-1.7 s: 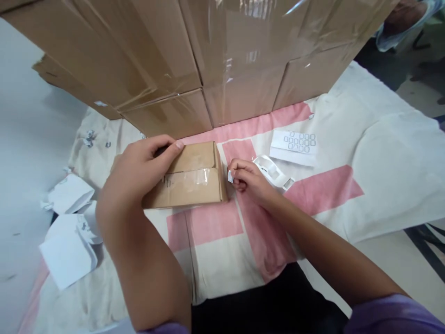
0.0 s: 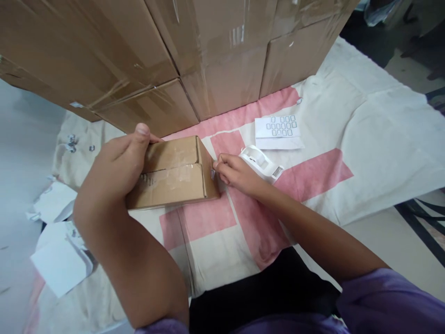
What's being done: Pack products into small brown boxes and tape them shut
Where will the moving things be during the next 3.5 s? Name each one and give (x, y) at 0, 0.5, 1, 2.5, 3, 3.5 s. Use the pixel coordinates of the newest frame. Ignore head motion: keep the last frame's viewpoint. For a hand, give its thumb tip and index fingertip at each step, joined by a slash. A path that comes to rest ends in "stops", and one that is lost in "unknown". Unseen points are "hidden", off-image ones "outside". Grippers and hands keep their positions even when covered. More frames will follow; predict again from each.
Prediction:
small brown taped cardboard box: (167, 173) (159, 174) (40, 234) (408, 44) (346, 13) outside
white sheet of sticker labels: (278, 132) (276, 128) (211, 93) (46, 212) stops
left hand: (147, 126)/(164, 150) (152, 131)/(163, 149) (122, 118)/(147, 130) (119, 147)/(129, 151) (128, 140)/(136, 143) (44, 126)/(48, 130)
right hand: (211, 164)/(222, 173) (268, 135)/(299, 114) (250, 113)/(249, 75) (398, 81)/outside (350, 31)/outside unknown

